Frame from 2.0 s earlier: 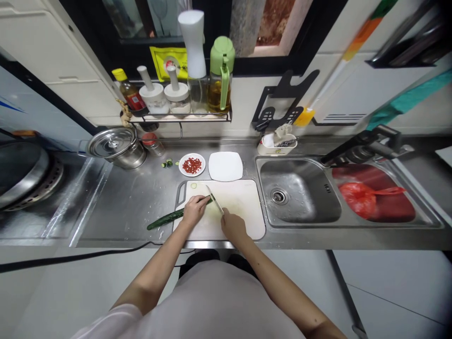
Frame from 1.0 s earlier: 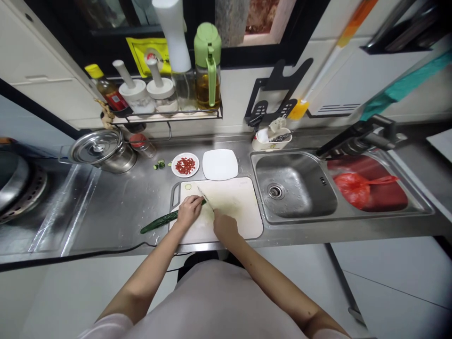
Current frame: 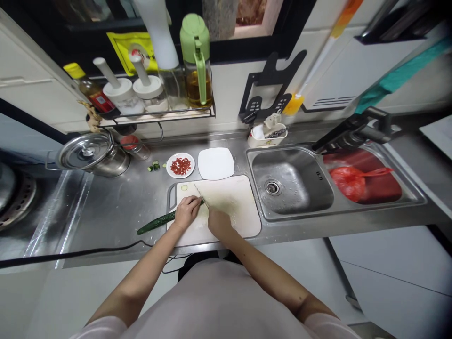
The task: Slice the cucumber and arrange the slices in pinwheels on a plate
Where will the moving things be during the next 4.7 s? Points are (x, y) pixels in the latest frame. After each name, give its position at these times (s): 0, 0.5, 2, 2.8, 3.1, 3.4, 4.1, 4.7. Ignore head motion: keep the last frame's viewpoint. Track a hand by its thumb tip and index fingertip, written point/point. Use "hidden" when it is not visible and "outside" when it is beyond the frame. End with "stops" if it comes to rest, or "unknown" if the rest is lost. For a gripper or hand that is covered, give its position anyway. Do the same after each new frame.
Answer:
kitchen knife with black handle: (207, 206) (209, 206) (206, 204) (222, 205) (224, 207) (224, 208) (228, 215) (233, 213)
thin round cucumber slice: hidden hidden hidden (211, 197) (214, 199) (212, 202) (194, 195) (188, 186)
left hand: (199, 203)/(202, 200) (199, 203)/(203, 200) (199, 203)/(203, 199) (197, 205)/(197, 202) (195, 207)/(196, 202) (198, 201)/(199, 196) (192, 194)/(192, 193) (184, 187)/(186, 184)
right hand: (213, 217)/(210, 214) (213, 216)/(210, 214) (212, 212)/(209, 211) (231, 210)/(226, 199) (235, 211)/(230, 199) (234, 213)/(227, 201) (238, 220)/(231, 207) (242, 220)/(237, 206)

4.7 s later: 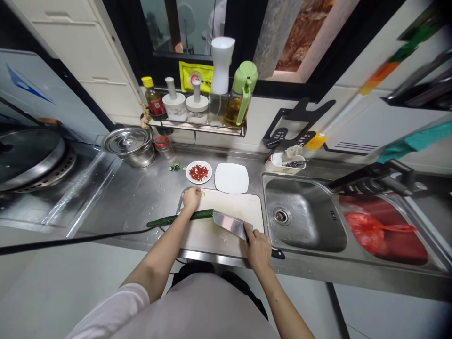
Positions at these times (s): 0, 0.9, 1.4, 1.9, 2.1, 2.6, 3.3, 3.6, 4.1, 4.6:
kitchen knife with black handle: (239, 229) (239, 228) (237, 228) (235, 221) (231, 222) (221, 219) (217, 218) stops
left hand: (198, 192)/(200, 190) (195, 193)/(196, 191) (195, 209)/(196, 209) (209, 216)/(213, 213) stops
right hand: (248, 238)/(245, 224) (246, 237)/(244, 223) (244, 237)/(243, 223) (238, 229)/(235, 229) (233, 229)/(232, 231) (225, 229)/(224, 225) (222, 231)/(219, 228) (221, 232)/(218, 228) (219, 228)/(217, 226) (219, 228)/(217, 225)

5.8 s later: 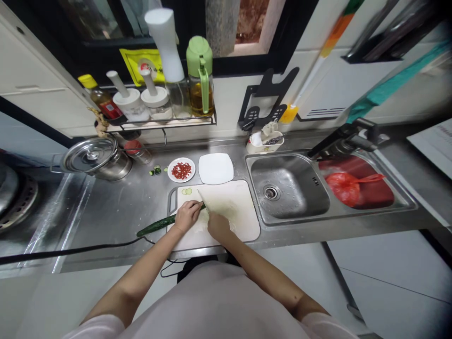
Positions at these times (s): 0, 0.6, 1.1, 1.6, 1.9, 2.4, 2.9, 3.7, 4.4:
kitchen knife with black handle: (207, 209) (206, 209) (207, 211) (206, 209) (208, 212) (215, 209) (221, 214) (222, 218) (229, 216)
thin round cucumber slice: hidden hidden hidden hidden hidden hidden (210, 204) (208, 211) (190, 190)
left hand: (199, 207)/(203, 205) (199, 207)/(203, 205) (199, 207)/(203, 205) (199, 210)/(204, 205) (199, 210)/(203, 205) (200, 211)/(202, 206) (196, 213)/(195, 209) (205, 208)/(206, 207) (188, 191)/(190, 189)
right hand: (212, 220)/(210, 217) (212, 221)/(209, 219) (212, 222)/(211, 220) (212, 218)/(210, 216) (213, 220)/(212, 218) (221, 216)/(220, 215) (228, 219)/(225, 210) (230, 222)/(226, 212) (238, 223)/(234, 212)

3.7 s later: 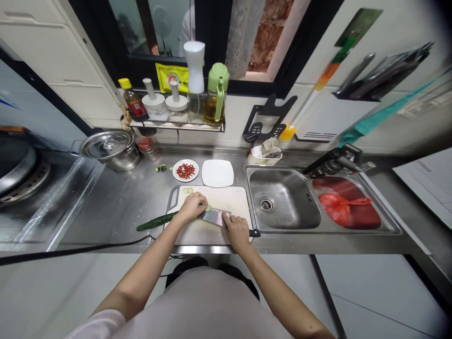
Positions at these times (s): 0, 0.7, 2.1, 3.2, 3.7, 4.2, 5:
kitchen knife with black handle: (220, 218) (226, 217) (227, 212) (211, 211) (208, 211) stops
thin round cucumber slice: (208, 208) (193, 189) stops
left hand: (205, 206)/(206, 205) (190, 190)/(192, 188) (189, 201)/(191, 199) (198, 206)/(202, 203) stops
right hand: (226, 223)/(223, 213) (234, 225)/(231, 214) (234, 220)/(232, 212) (217, 220)/(215, 218) (212, 220)/(211, 217) (211, 219)/(209, 219) (211, 220)/(208, 220)

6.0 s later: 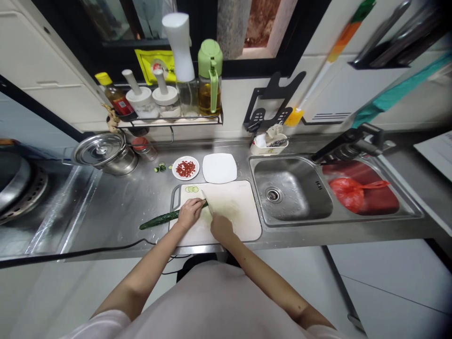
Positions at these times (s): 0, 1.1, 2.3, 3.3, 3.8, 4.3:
kitchen knife with black handle: (210, 210) (209, 208) (221, 214) (225, 215) stops
right hand: (215, 220)/(213, 219) (214, 218)/(212, 216) (230, 223)/(227, 220) (233, 222)/(230, 210) stops

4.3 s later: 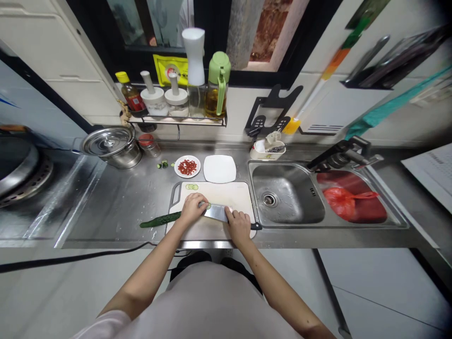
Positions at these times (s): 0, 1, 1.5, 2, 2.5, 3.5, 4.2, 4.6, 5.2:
kitchen knife with black handle: (222, 214) (235, 208) (235, 206) (232, 207) (226, 209) (216, 212) (211, 211) stops
thin round cucumber slice: (208, 206) (199, 187) stops
left hand: (208, 203)/(208, 203) (193, 187)/(195, 183) (192, 185)/(192, 183) (201, 214)/(202, 209) (200, 209)/(202, 204) (201, 206)/(205, 201) stops
right hand: (228, 219)/(226, 207) (240, 215)/(240, 210) (239, 213)/(238, 211) (233, 213)/(232, 217) (227, 216)/(227, 218) (221, 219)/(221, 219) (217, 221)/(215, 220) stops

